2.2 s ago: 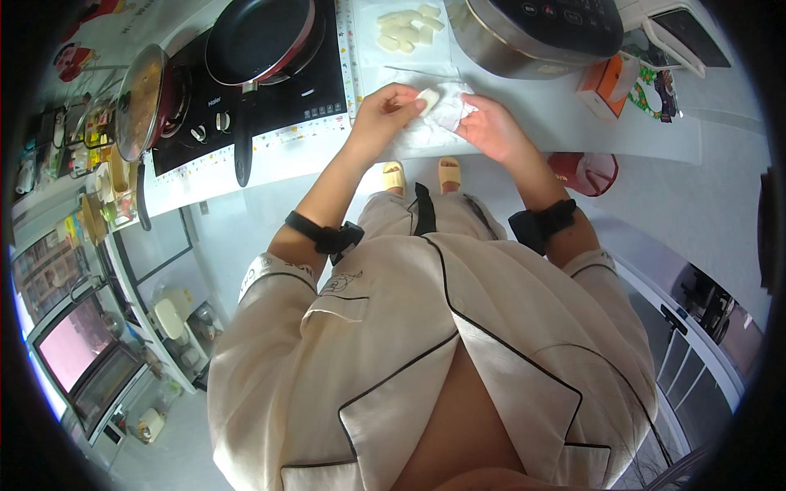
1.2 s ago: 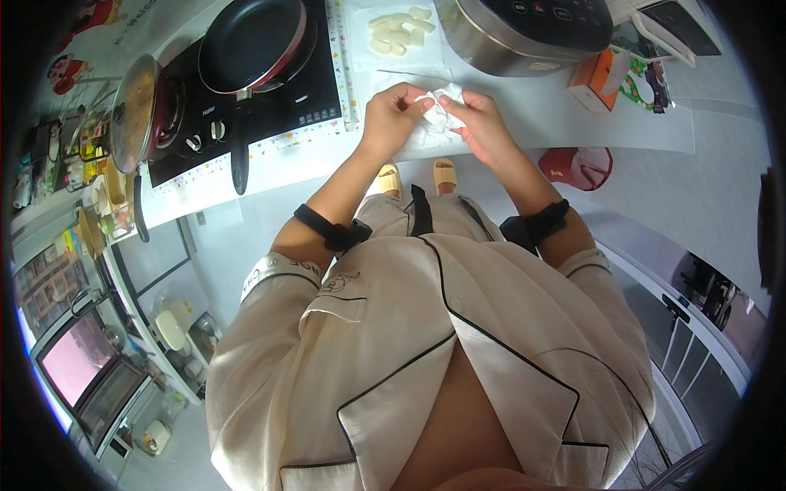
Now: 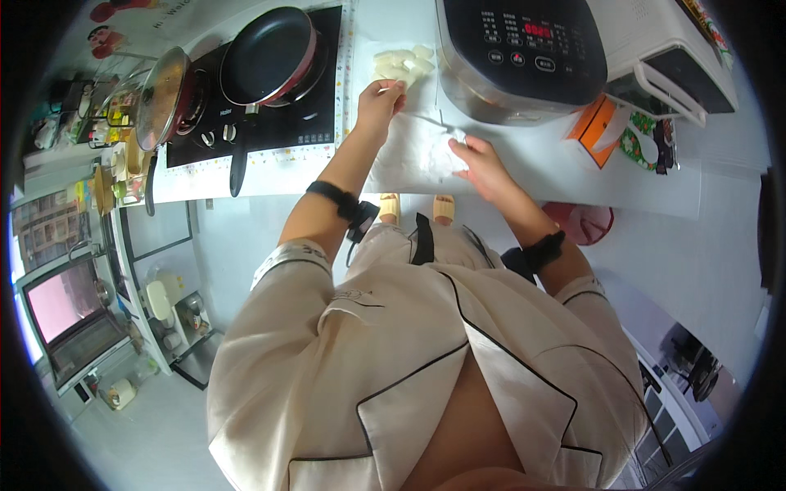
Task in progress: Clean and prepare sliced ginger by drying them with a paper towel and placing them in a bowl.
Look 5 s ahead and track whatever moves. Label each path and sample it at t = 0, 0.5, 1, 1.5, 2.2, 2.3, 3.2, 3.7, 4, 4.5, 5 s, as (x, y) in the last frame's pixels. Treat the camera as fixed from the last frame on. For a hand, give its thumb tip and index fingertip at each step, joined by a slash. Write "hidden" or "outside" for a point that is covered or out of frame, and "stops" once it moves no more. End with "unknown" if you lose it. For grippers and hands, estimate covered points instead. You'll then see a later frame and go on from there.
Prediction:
crumpled white paper towel: (453, 142) (439, 149) (392, 198) (353, 267) (300, 297) (296, 295) (148, 248) (116, 235) (112, 235) (115, 235) (117, 232)
square yellow basin of white slices: (102, 190) (102, 190) (102, 190) (107, 174) (74, 219) (73, 227) (79, 296) (81, 274) (82, 269) stops
left hand: (401, 85)/(400, 85) (256, 186)/(259, 175) (138, 193)/(144, 192) (152, 162)/(156, 155) (98, 195)/(102, 187) (96, 201)/(99, 193) (106, 285)/(108, 284) (105, 276)/(107, 275) (103, 273)/(105, 272) stops
right hand: (452, 141)/(446, 142) (436, 133)/(433, 127) (390, 173)/(386, 173) (359, 244)/(354, 242) (303, 287)/(302, 282) (297, 288)/(297, 283) (141, 238)/(145, 235) (111, 231)/(115, 228) (108, 230)/(110, 229) (111, 228)/(113, 228) (113, 225)/(116, 225)

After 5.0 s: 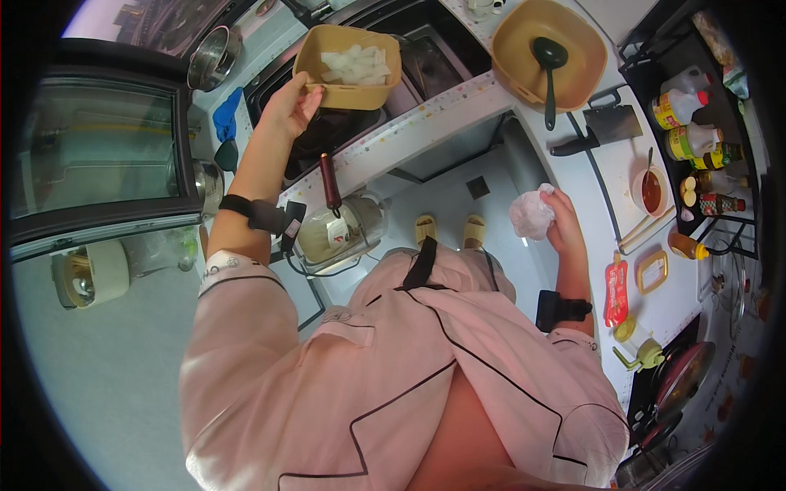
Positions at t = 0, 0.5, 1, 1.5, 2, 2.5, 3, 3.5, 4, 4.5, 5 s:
crumpled white paper towel: (532, 214) (531, 213) (529, 214) (529, 212) (544, 301) (534, 406) (547, 435) (542, 444) (555, 427) stops
square yellow basin of white slices: (349, 68) (347, 62) (356, 59) (358, 60) (383, 83) (472, 228) (676, 368) (684, 334) (676, 349) stops
handful of pale ginger slices: hidden hidden hidden hidden hidden hidden hidden hidden hidden (660, 314) (676, 312)
left hand: (308, 76)/(312, 79) (301, 64)/(305, 70) (307, 60)/(313, 67) (314, 90)/(320, 95) (341, 105)/(347, 105) (390, 208)/(398, 204) (651, 304)/(649, 297) (669, 294)/(674, 290) (675, 308)/(685, 299) (652, 312)/(666, 316) (671, 313)/(676, 313)
right hand: (545, 193)/(537, 187) (543, 193)/(537, 188) (542, 193)/(535, 188) (540, 189)/(532, 183) (566, 289)/(563, 279) (551, 407)/(552, 400) (557, 438)/(560, 432) (552, 450)/(553, 446) (563, 435)/(562, 431) stops

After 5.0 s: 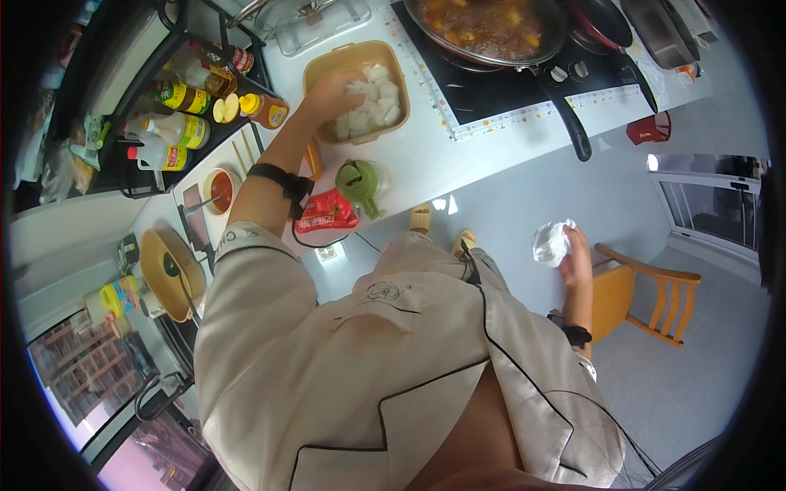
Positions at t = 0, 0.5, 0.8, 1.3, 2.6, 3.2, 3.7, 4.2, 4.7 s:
crumpled white paper towel: (551, 243) (593, 219) (648, 210) (670, 207) (669, 91) (658, 83) (646, 86) (652, 77) (637, 78)
handful of pale ginger slices: (357, 90) (350, 105) (424, 33) (692, 97) (669, 79) (680, 77) stops
left hand: (360, 100)/(364, 84) (333, 113)/(334, 99) (377, 39)/(364, 22) (683, 96)/(677, 86) (654, 100)/(648, 83) (657, 91)/(652, 74) (650, 88)/(641, 76) (655, 79)/(646, 69) (638, 79)/(634, 76)
right hand: (568, 229)/(564, 224) (607, 206)/(599, 201) (658, 203)/(651, 198) (680, 204)/(674, 199) (668, 86)/(665, 89) (668, 98)/(664, 89) (681, 91)/(678, 89) (674, 92)/(671, 92) (677, 94)/(673, 93)

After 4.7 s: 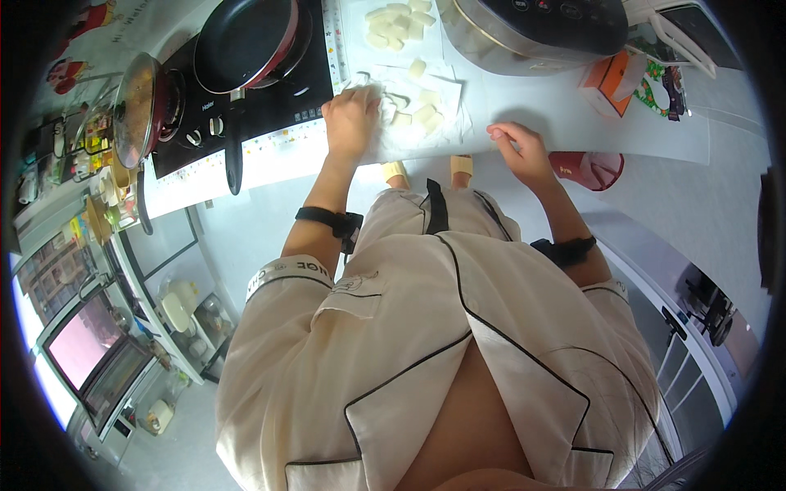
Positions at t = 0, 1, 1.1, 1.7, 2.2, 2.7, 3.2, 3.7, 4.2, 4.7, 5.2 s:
crumpled white paper towel: (375, 98) (394, 101) (394, 99) (397, 92) (385, 96) (352, 118) (348, 115) (381, 90) (378, 96) (351, 111) (362, 101)
pale ginger slice: (416, 69) (416, 69) (416, 69) (416, 69) (416, 69) (416, 69) (418, 68) (393, 75) (383, 87) (359, 1) (359, 1)
pale ginger slice: hidden hidden hidden hidden hidden (392, 102) (392, 102) (392, 102) (392, 102) (392, 102) (378, 110)
left hand: (371, 101)/(366, 95) (384, 86)/(396, 91) (384, 86)/(396, 91) (392, 89)/(406, 94) (390, 98)/(394, 98) (347, 115)/(356, 114) (348, 115)/(355, 113) (359, 79)/(383, 76) (367, 91)/(375, 84) (341, 103)/(350, 106) (358, 103)/(363, 104)
right hand: (498, 133)/(492, 129) (414, 94)/(407, 89) (414, 95)/(407, 89) (397, 106)/(398, 93) (399, 101)/(401, 95) (391, 25)/(395, 19) (420, 74)/(416, 56) (399, 81)/(395, 71) (389, 93)/(388, 87) (406, 92)/(406, 84) (390, 116)/(393, 107)

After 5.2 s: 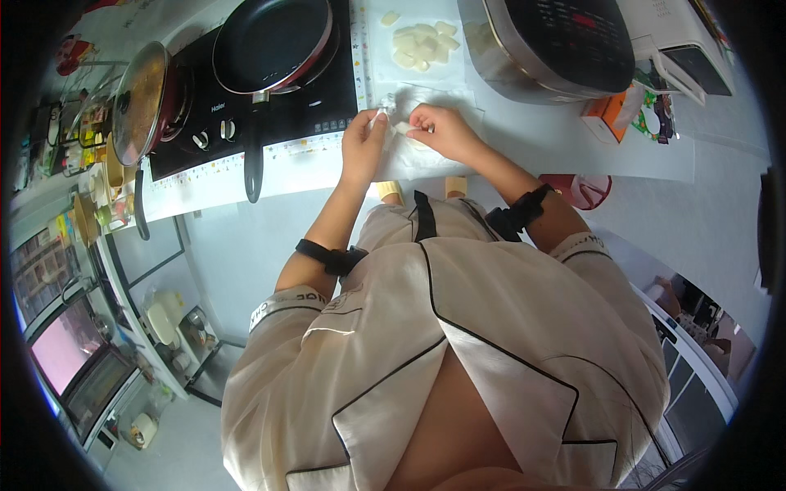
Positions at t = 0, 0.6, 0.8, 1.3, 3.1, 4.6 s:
crumpled white paper towel: (388, 118) (417, 113) (418, 110) (412, 48) (435, 121) (378, 99)
pale ginger slice: (404, 128) (431, 108) hidden hidden hidden hidden
left hand: (385, 119)/(388, 121) (415, 121)/(420, 110) (423, 117)/(423, 110) (409, 49)/(402, 57) (437, 116)/(443, 116) (376, 97)/(389, 91)
right hand: (412, 134)/(416, 125) (428, 116)/(426, 108) (428, 121)/(423, 112) (450, 112)/(445, 101) (441, 123)/(442, 114) (424, 114)/(422, 101)

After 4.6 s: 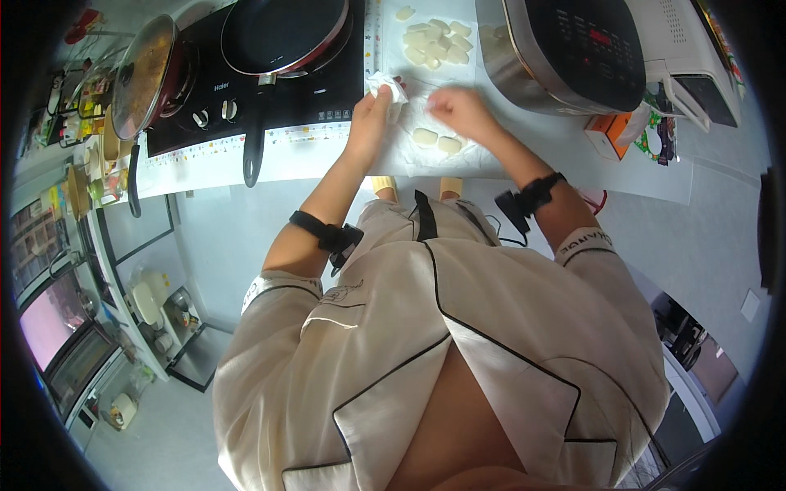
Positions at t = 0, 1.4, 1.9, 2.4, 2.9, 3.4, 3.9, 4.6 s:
crumpled white paper towel: (387, 92) (387, 87) (386, 100) (418, 113) (421, 102) (428, 101) (421, 105) (386, 102)
pale ginger slice: (424, 136) (436, 69) hidden hidden hidden hidden hidden hidden
pale ginger slice: (448, 144) (448, 144) (448, 144) (438, 121) (431, 110) (437, 106) (435, 102) (428, 61)
left hand: (385, 89)/(399, 85) (391, 88)/(401, 83) (394, 104)/(404, 103) (423, 121)/(426, 118) (420, 93)/(432, 92) (434, 108)/(435, 93) (432, 102)/(429, 98) (381, 92)/(383, 92)
right hand: (430, 111)/(430, 98) (439, 73)/(440, 66) (448, 100)/(449, 95) (443, 128)/(439, 123) (432, 117)/(423, 116) (441, 107)/(439, 97) (435, 111)/(434, 94) (429, 68)/(429, 60)

